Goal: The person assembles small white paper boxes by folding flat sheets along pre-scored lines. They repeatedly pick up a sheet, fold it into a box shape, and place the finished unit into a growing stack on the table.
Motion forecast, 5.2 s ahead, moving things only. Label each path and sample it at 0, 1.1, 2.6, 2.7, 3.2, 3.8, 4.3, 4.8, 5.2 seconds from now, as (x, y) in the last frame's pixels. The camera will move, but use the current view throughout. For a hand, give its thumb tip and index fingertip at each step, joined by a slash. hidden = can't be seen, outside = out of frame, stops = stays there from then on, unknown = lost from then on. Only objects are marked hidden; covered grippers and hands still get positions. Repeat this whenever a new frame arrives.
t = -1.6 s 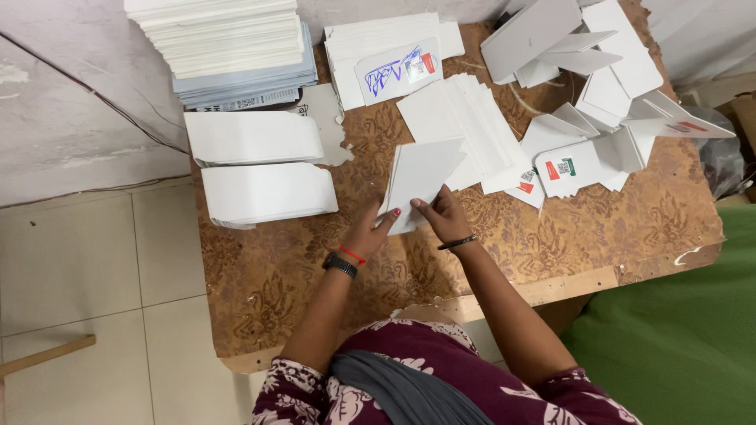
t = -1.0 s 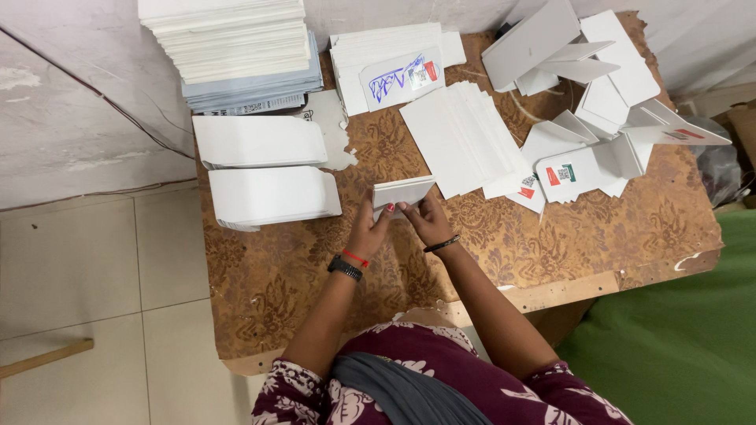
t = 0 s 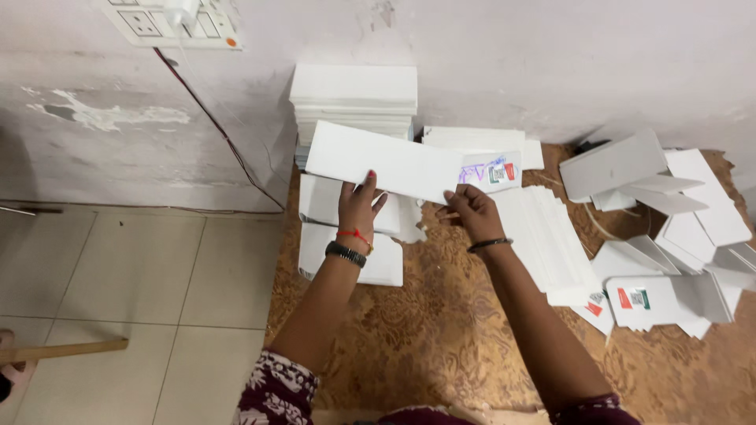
bundle of white paper sheets: (384, 162) (350, 66) (366, 81) stops
bundle of white paper sheets: hidden hidden (445, 286) (445, 287) (445, 290) (461, 272) (468, 292) (457, 271) (403, 213)
left hand: (372, 174)/(370, 170) (300, 81)/(287, 73) (448, 294)/(446, 290) (448, 294)/(445, 289) (446, 294)/(445, 294) (464, 300)/(461, 293) (469, 300)/(466, 282) (452, 289)/(446, 281) (396, 221)/(391, 207)
right hand: (449, 194)/(446, 197) (399, 95)/(417, 73) (485, 294)/(505, 273) (491, 290)/(521, 266) (482, 301)/(510, 272) (485, 300)/(492, 282) (479, 299)/(481, 287) (470, 298)/(474, 295) (468, 253)/(466, 248)

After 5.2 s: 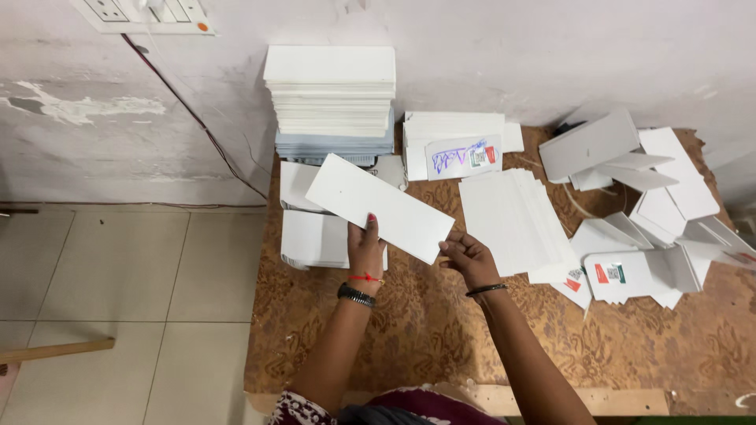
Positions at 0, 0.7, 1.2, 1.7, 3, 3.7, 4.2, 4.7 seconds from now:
bundle of white paper sheets: (380, 209) (326, 65) (327, 71) (329, 72) (320, 75) stops
bundle of white paper sheets: hidden hidden hidden hidden (481, 246) (444, 264) (445, 280) (448, 287)
left hand: (372, 217)/(368, 203) (317, 76)/(328, 95) (311, 88)/(277, 61) (318, 93)/(292, 70) (436, 290)/(436, 286) (427, 300)/(428, 295) (431, 299)/(437, 302) (434, 297)/(436, 295)
right hand: (445, 245)/(443, 239) (392, 69)/(390, 71) (369, 103)/(368, 73) (371, 92)/(371, 72) (459, 287)/(496, 262) (445, 309)/(462, 286) (444, 301)/(471, 287) (459, 296)/(462, 306)

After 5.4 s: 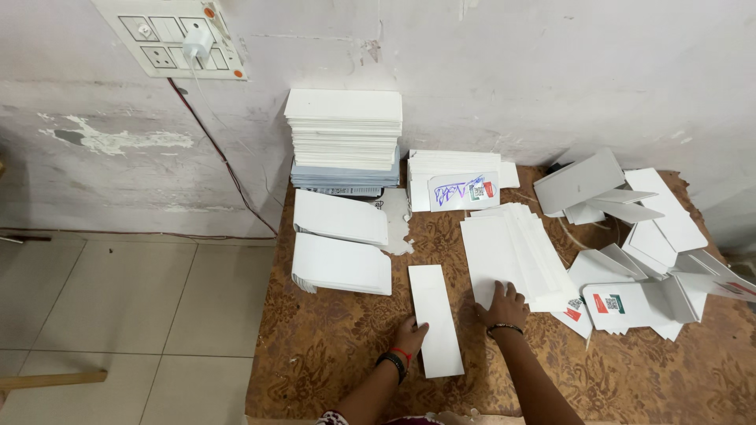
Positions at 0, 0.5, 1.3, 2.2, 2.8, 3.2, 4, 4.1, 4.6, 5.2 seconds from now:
bundle of white paper sheets: (436, 320) (435, 319) (434, 317) (449, 310) (450, 309) (451, 312) (471, 302) (462, 306) (457, 310) (454, 301)
left hand: (429, 320)/(429, 317) (429, 319)/(430, 317) (429, 318)/(430, 322) (434, 322)/(430, 314) (440, 320)/(431, 310) (439, 321)/(431, 314) (450, 314)/(448, 298) (448, 313)/(447, 298) (445, 315)/(445, 295) (437, 307)/(437, 292)
right hand: (475, 308)/(500, 282) (467, 320)/(493, 286) (445, 345)/(458, 319) (455, 318)/(478, 301) (460, 302)/(467, 311) (456, 311)/(466, 315) (460, 321)/(459, 313) (455, 324)/(454, 315) (456, 319)/(453, 312) (446, 319)/(450, 310)

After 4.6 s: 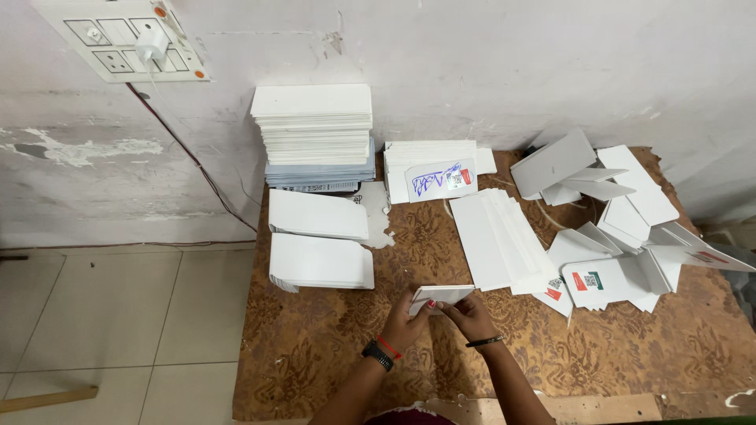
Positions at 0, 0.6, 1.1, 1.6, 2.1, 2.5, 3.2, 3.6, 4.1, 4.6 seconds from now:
bundle of white paper sheets: (441, 296) (439, 288) (355, 203) (329, 114) (316, 95) (307, 92) (307, 93) stops
left hand: (430, 302)/(429, 283) (422, 295)/(422, 281) (328, 209)/(326, 196) (311, 127)/(318, 135) (292, 104)/(302, 114) (286, 102)/(290, 127) (294, 116)/(260, 88) (287, 117)/(260, 88) (347, 180)/(318, 143) (438, 310)/(439, 306)
right hand: (442, 305)/(439, 299) (433, 307)/(436, 298) (415, 237)/(409, 235) (381, 117)/(383, 116) (373, 98)/(375, 95) (358, 90)/(368, 81) (329, 106)/(349, 83) (331, 110)/(349, 83) (410, 183)/(428, 159) (469, 283)/(499, 264)

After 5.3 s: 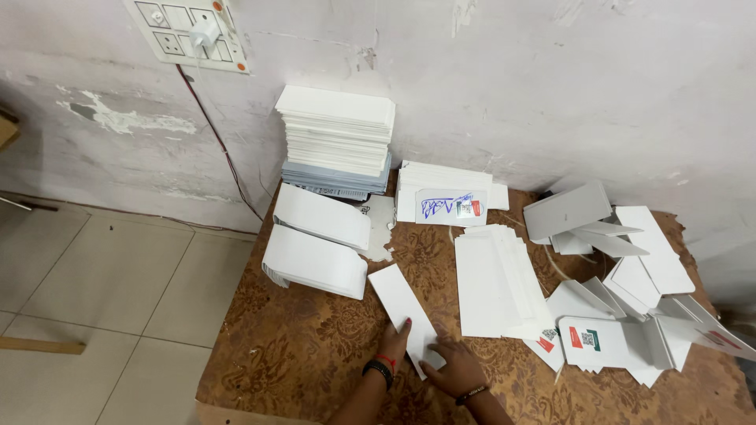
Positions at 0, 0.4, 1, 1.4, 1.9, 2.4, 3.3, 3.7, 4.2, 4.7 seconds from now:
right hand: (423, 366)/(430, 346) (456, 320)/(484, 293) (459, 331)/(480, 287) (463, 335)/(480, 292) (472, 313)/(481, 294) (415, 348)/(425, 316) (465, 324)/(487, 297) (465, 326)/(485, 299) (463, 325)/(486, 301) (470, 317)/(487, 298)

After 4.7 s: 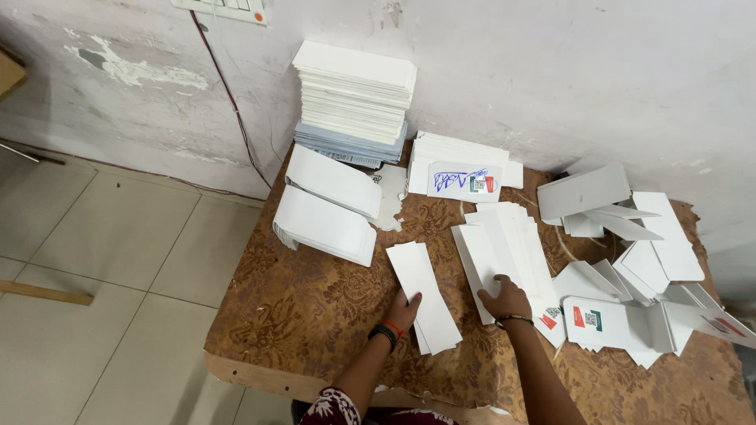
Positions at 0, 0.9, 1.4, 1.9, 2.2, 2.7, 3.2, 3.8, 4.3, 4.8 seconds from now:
bundle of white paper sheets: (424, 297) (424, 301) (425, 300) (419, 295) (465, 283) (460, 296) (465, 300) (420, 249) (375, 148) (358, 70)
left hand: (421, 293)/(418, 282) (421, 293)/(418, 283) (422, 294)/(417, 285) (423, 293)/(418, 284) (450, 298)/(449, 280) (452, 303)/(446, 279) (446, 309)/(447, 292) (403, 250)/(400, 233) (304, 130)/(306, 126) (306, 71)/(304, 72)
right hand: (479, 294)/(498, 277) (468, 300)/(497, 276) (481, 298)/(501, 282) (422, 327)/(432, 306) (459, 306)/(461, 296) (459, 309)/(461, 293) (455, 314)/(457, 301) (467, 300)/(464, 305) (443, 185)/(438, 187) (397, 82)/(420, 70)

